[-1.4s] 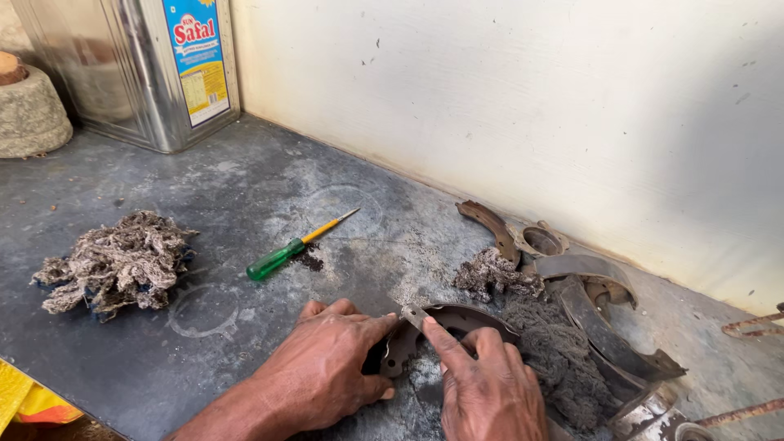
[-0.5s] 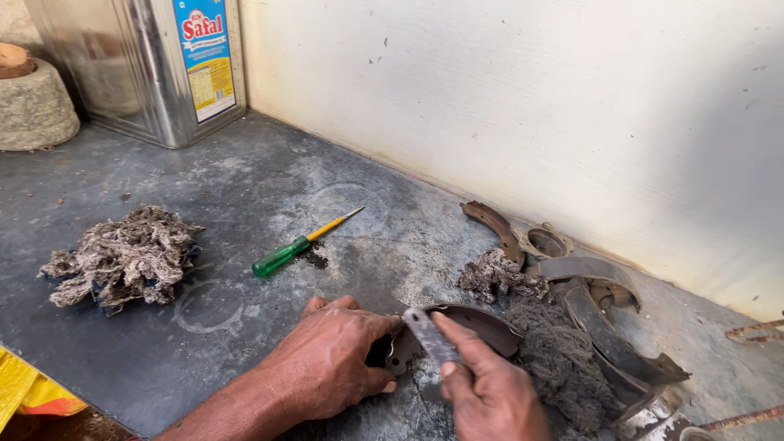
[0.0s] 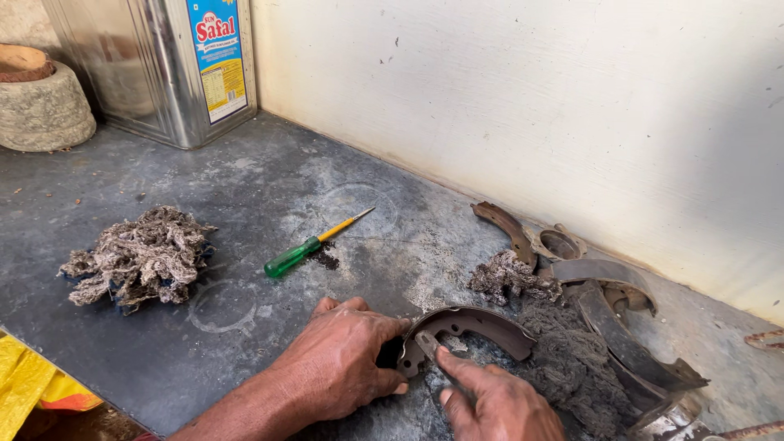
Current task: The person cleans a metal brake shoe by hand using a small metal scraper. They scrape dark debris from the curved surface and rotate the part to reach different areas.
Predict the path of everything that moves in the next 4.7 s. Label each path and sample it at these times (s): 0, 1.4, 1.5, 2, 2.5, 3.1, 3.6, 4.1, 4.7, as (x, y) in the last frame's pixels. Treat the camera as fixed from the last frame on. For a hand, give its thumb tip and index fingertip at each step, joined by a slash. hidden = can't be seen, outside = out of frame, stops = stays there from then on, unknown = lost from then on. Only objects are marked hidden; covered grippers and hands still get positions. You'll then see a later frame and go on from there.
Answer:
small flat metal scraper: (435, 352) (471, 347) (474, 349) (447, 373) (467, 346) (445, 359) (442, 380) (454, 378) (458, 369)
left hand: (402, 398)/(412, 331) (401, 396)/(403, 292) (403, 394)/(399, 281) (407, 401)/(401, 290) (402, 400)/(418, 314) stops
right hand: (453, 397)/(448, 356) (476, 378)/(477, 345) (479, 375)/(489, 332) (457, 403)/(453, 366) (473, 373)/(475, 334) (448, 386)/(449, 344) (462, 421)/(453, 388) (455, 403)/(449, 360) (458, 400)/(457, 360)

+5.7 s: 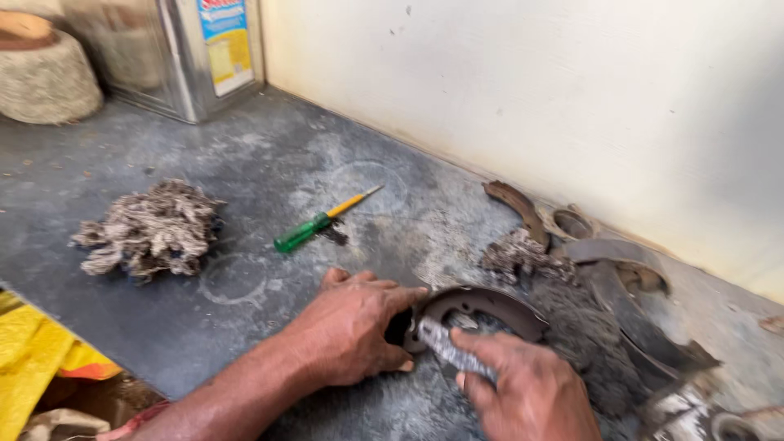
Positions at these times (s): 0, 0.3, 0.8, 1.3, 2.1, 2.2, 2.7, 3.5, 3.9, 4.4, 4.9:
small flat metal scraper: (453, 350) (448, 347) (443, 354) (448, 349) (459, 332) (460, 334) (454, 339) (441, 337) (462, 318) (455, 323) (457, 323)
right hand: (461, 377)/(455, 331) (456, 374)/(453, 329) (455, 385)/(450, 342) (461, 378)/(459, 336) (472, 364)/(475, 325) (467, 364)/(466, 331) (469, 372)/(467, 333) (451, 361)/(445, 332) (484, 358)/(480, 326) (470, 354)/(471, 327) (475, 357)/(473, 330)

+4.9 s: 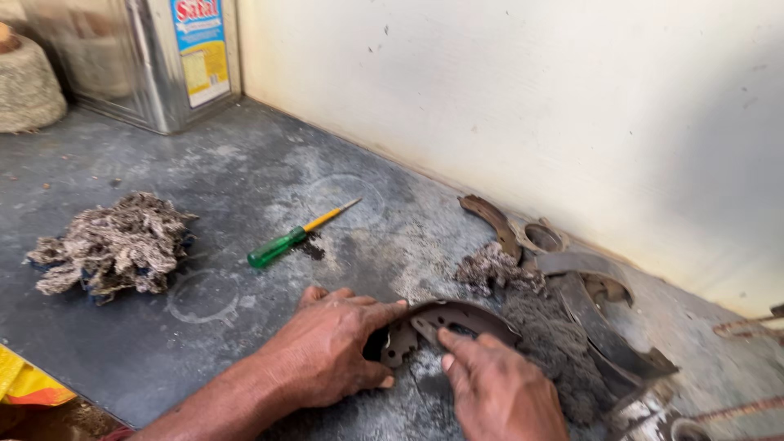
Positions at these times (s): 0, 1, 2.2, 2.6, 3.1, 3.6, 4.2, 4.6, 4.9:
curved dark metal brake shoe: (439, 311) (415, 324) (401, 326) (399, 330) (395, 331) (395, 329) (396, 333) (394, 326) (391, 334)
small flat metal scraper: (434, 336) (414, 365) (432, 327) (418, 339) (418, 339) (424, 337) (424, 339) (450, 320) (418, 334)
left hand: (389, 393)/(404, 306) (388, 356)/(397, 316) (375, 365)/(395, 309) (372, 362)/(390, 313) (368, 368)/(386, 319) (373, 366)/(394, 319) (375, 372)/(385, 320) (376, 369)/(379, 314) (395, 344)/(375, 320)
right hand: (451, 369)/(449, 342) (423, 385)/(416, 352) (448, 348)/(450, 334) (433, 363)/(439, 341) (425, 353)/(430, 334) (437, 359)/(442, 342) (435, 365)/(442, 350) (456, 344)/(461, 334) (429, 350)/(436, 328)

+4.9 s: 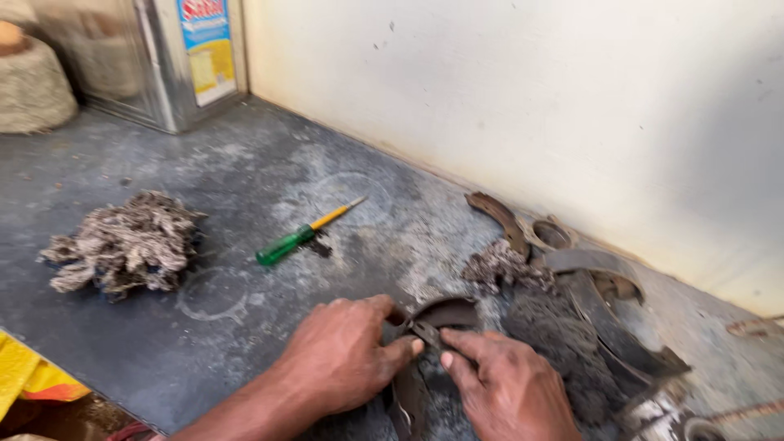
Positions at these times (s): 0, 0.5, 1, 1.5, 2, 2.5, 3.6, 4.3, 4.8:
curved dark metal brake shoe: (408, 338) (414, 350) (416, 352) (416, 352) (419, 352) (414, 350) (415, 354) (419, 347) (417, 347)
small flat metal scraper: (434, 338) (459, 333) (455, 336) (451, 336) (456, 333) (459, 331) (457, 332) (473, 305) (466, 317)
left hand: (412, 348)/(392, 324) (401, 372)/(405, 320) (407, 372)/(409, 324) (403, 383)/(405, 321) (398, 388)/(401, 332) (396, 385)/(395, 327) (403, 379)/(400, 317) (404, 381)/(401, 328) (402, 372)/(399, 344)
right hand: (445, 355)/(452, 333) (466, 351)/(471, 337) (466, 350)/(471, 335) (459, 355)/(462, 339) (465, 353)/(469, 339) (461, 342)/(469, 332) (463, 350)/(468, 336) (476, 317)/(482, 307) (474, 327)/(475, 305)

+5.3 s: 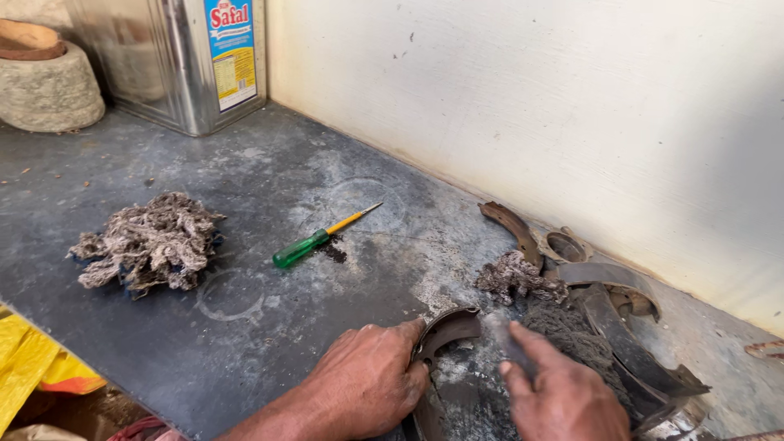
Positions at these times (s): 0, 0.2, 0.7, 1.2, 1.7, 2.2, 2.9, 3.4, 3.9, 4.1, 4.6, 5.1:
curved dark metal brake shoe: (425, 352) (421, 356) (419, 360) (422, 364) (426, 365) (421, 364) (423, 369) (427, 361) stops
small flat metal scraper: (508, 344) (499, 357) (443, 383) (435, 371) (442, 365) (439, 360) (456, 350) (454, 351) (442, 359) (460, 348) (480, 347) (484, 339)
left hand: (416, 374)/(409, 362) (427, 398)/(407, 356) (418, 404)/(422, 339) outside/(416, 320) outside/(421, 317) outside/(417, 322) outside/(417, 320) (430, 436)/(418, 316) outside/(418, 317) (432, 438)/(427, 337) outside/(429, 338) (427, 437)/(426, 332)
right hand: (510, 375)/(520, 336) (504, 377)/(490, 349) (457, 402)/(458, 372) (459, 390)/(458, 384) (459, 384)/(457, 372) (448, 375)/(451, 360) (470, 369)/(477, 358) (466, 372)/(472, 357) (457, 371)/(459, 362) (475, 370)/(471, 364) (491, 357)/(496, 344) (491, 349)/(497, 336)

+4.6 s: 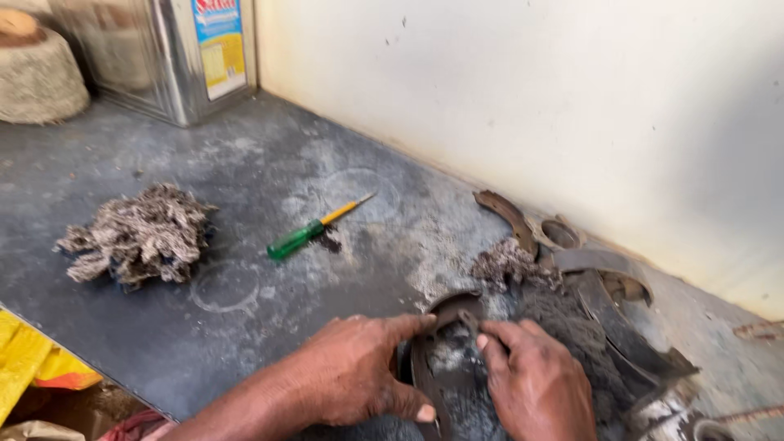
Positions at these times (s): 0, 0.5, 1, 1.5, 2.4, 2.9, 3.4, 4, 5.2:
small flat metal scraper: (474, 327) (479, 320) (448, 323) (448, 328) (450, 317) (440, 321) (436, 327) (442, 336) (433, 337)
left hand: (429, 425)/(423, 319) (422, 416)/(420, 314) (420, 410)/(415, 310) (429, 421)/(422, 315) (426, 415)/(422, 312) (435, 340)/(407, 301) (411, 347)/(416, 312) (400, 358)/(413, 326) (400, 361)/(416, 320)
right hand: (485, 337)/(491, 324) (485, 329)/(491, 316) (456, 337)/(460, 322) (457, 343)/(457, 327) (456, 333)/(460, 320) (453, 342)/(456, 323) (448, 336)/(454, 327) (454, 349)/(459, 336) (443, 354)/(448, 337)

